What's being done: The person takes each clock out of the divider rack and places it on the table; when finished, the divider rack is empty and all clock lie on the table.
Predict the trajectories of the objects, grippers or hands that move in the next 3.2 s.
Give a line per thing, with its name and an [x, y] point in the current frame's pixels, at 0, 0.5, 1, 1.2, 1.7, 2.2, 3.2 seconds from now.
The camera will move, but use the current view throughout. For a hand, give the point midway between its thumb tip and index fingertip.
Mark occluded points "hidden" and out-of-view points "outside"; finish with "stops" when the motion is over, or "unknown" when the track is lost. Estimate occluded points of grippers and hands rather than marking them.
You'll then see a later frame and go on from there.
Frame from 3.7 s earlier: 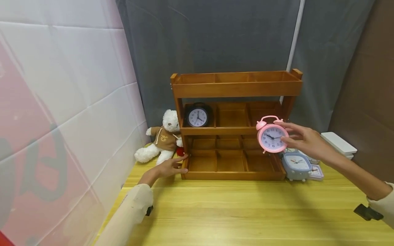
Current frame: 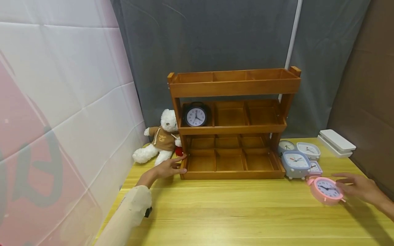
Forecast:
right hand: [322, 181] [317, 165] [292, 147] [279, 141] [248, 127] [225, 121] [194, 109]

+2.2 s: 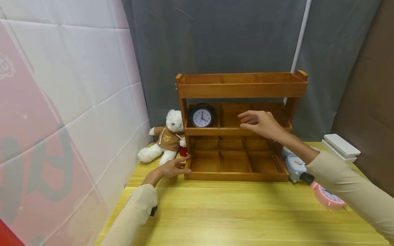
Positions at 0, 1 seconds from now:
right hand: [231, 122] [200, 110]

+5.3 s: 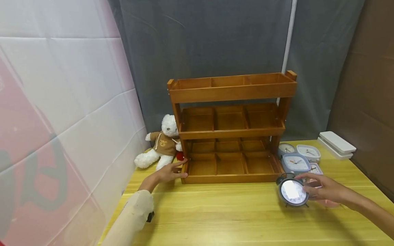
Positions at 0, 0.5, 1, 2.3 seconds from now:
black twin-bell alarm clock: [292, 191] [292, 199] [292, 200] [301, 196]
right hand: [288, 184] [288, 191] [288, 193] [289, 195]

